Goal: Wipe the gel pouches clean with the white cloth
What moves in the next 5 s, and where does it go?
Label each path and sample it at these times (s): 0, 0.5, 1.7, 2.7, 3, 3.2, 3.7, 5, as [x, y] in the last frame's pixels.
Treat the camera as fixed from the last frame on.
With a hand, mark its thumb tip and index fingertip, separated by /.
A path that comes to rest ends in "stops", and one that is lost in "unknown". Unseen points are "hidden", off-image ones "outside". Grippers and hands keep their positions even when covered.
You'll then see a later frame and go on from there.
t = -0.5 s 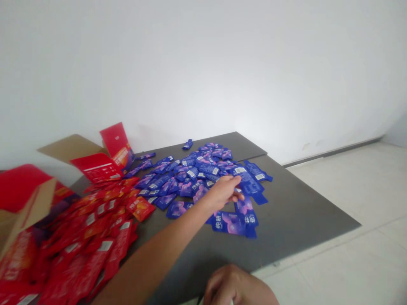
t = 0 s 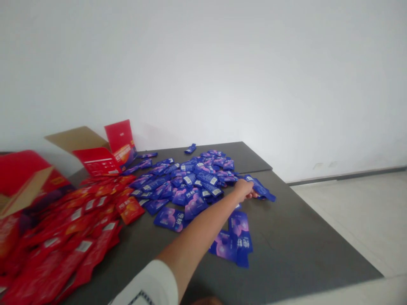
white cloth: hidden hidden outside outside [167, 273] [114, 296] outside outside
blue gel pouch: [170, 219] [170, 219] [172, 216] [132, 277] [131, 278] [142, 264] [142, 268] [141, 264]
left hand: [260, 183]/[257, 185] [243, 184]/[243, 191] [169, 223]/[177, 214] [120, 284]/[127, 250] outside outside outside outside

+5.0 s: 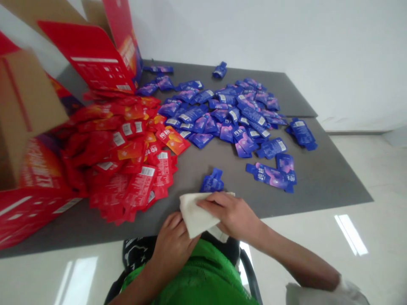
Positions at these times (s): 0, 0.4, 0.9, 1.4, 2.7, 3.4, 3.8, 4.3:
white cloth: [200, 215] [203, 208] [200, 216] [201, 211] [210, 187] [199, 221] [221, 169] [252, 202]
blue gel pouch: [211, 188] [210, 184] [210, 188] [210, 187] [207, 199] [210, 190] [210, 196] [208, 196]
left hand: [202, 228]/[203, 226] [202, 228]/[204, 222] [202, 228]/[203, 225] [203, 227]/[204, 223] [203, 227]/[207, 219] [199, 227]/[202, 228] [205, 228]/[209, 216] [209, 189]/[201, 171]
right hand: [216, 207]/[200, 197] [218, 201]/[205, 189] [217, 208]/[202, 197] [215, 205]/[200, 195] [224, 189]/[208, 177] [216, 214]/[199, 204] [231, 173]/[219, 158] [258, 203]/[251, 192]

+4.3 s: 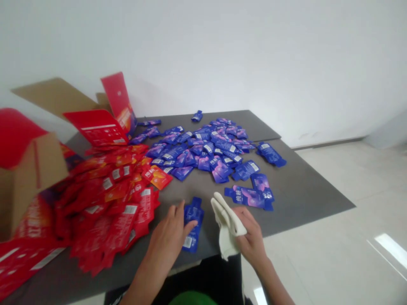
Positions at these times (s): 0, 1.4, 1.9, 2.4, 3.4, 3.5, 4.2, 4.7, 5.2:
white cloth: [227, 225] hidden hidden [252, 265] [245, 275] [246, 275] [246, 280] [251, 282] [242, 243]
blue gel pouch: [191, 226] [286, 155] [280, 165] [274, 168] stops
blue gel pouch: [219, 169] [219, 169] [219, 169] [219, 169] [218, 170] [218, 171] [206, 164] [193, 228] [193, 227]
left hand: [191, 218]/[183, 202] [288, 157]/[285, 159] [277, 167]/[275, 169] [245, 187]/[245, 186] [220, 168]/[228, 166] [221, 167]/[228, 167] [219, 166]/[220, 167] [188, 218]/[187, 210] [191, 250]/[193, 231]

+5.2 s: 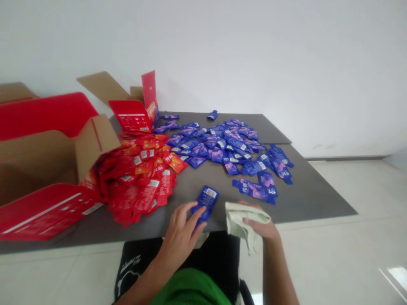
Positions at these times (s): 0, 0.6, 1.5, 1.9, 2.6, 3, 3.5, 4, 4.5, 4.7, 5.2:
white cloth: [245, 222] [241, 197] [210, 190] [201, 209] [206, 196] [209, 189] [205, 194] [205, 194] [208, 187] [195, 218] [227, 197]
blue gel pouch: [205, 204] [202, 203] [200, 203] [202, 201] [199, 204] [201, 202] [200, 202] [200, 202] [202, 200] [205, 195] [205, 197]
left hand: [201, 221]/[204, 207] [194, 236]/[203, 229] [196, 233]/[203, 229] [196, 234]/[203, 230] [197, 232]/[203, 230] [197, 232]/[203, 228] [197, 232]/[203, 229] [197, 231]/[203, 229] [197, 231]/[203, 228] [196, 232]/[201, 232] [208, 220]/[207, 203]
right hand: [241, 220]/[237, 218] [239, 195]/[239, 193] [219, 191]/[208, 182] [209, 207]/[199, 198] [213, 200]/[203, 189] [216, 194]/[206, 183] [214, 198]/[203, 186] [214, 197]/[203, 186] [215, 191]/[206, 180] [203, 216]/[194, 206] [234, 200]/[227, 186]

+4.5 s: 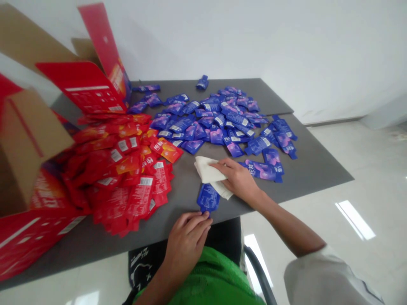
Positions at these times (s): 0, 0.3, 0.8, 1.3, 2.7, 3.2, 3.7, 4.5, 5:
white cloth: [212, 175] [202, 211] [237, 186] [252, 203] hidden hidden [269, 217] [259, 231] [257, 231]
blue gel pouch: [209, 194] [211, 187] [212, 191] [211, 179] [286, 133] [284, 131] [286, 128] stops
left hand: [207, 225]/[214, 220] [206, 225]/[211, 223] [219, 212]/[214, 193] [207, 188]/[206, 188] [281, 141]/[287, 135] [277, 145]/[281, 142] unknown
right hand: [221, 178]/[208, 167] [211, 207]/[199, 198] [245, 188]/[237, 174] [259, 202]/[249, 196] unknown

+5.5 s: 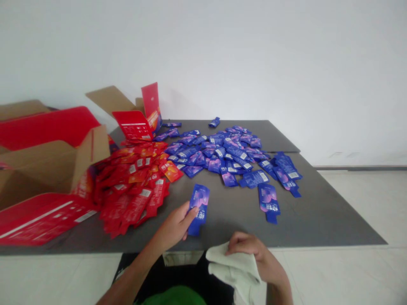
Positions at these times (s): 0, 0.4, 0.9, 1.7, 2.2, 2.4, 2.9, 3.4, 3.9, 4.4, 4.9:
white cloth: [237, 273] [232, 234] [182, 226] [181, 223] [179, 230] [196, 194] [196, 192] [192, 198] [194, 197] [226, 221] [230, 243]
blue gel pouch: [198, 206] [192, 212] [192, 208] [193, 206] [192, 207] [190, 211] [190, 211] [190, 213] [190, 211] [193, 209] [196, 199]
left hand: [200, 209]/[198, 216] [188, 228]/[183, 204] [181, 252]/[190, 244] [182, 249]/[189, 243] [182, 247]/[188, 244] [183, 247]/[190, 240] [183, 246]/[191, 240] [183, 247]/[191, 241] [183, 248]/[190, 241] [198, 222]/[192, 203] [190, 204]/[187, 209]
right hand: [231, 264]/[225, 262] [232, 231]/[229, 230] [192, 219]/[182, 211] [194, 218]/[182, 208] [192, 221]/[181, 212] [202, 201]/[192, 191] [203, 196]/[193, 187] [200, 199]/[190, 190] [201, 200]/[192, 190] [235, 223]/[227, 211] [234, 238]/[225, 233]

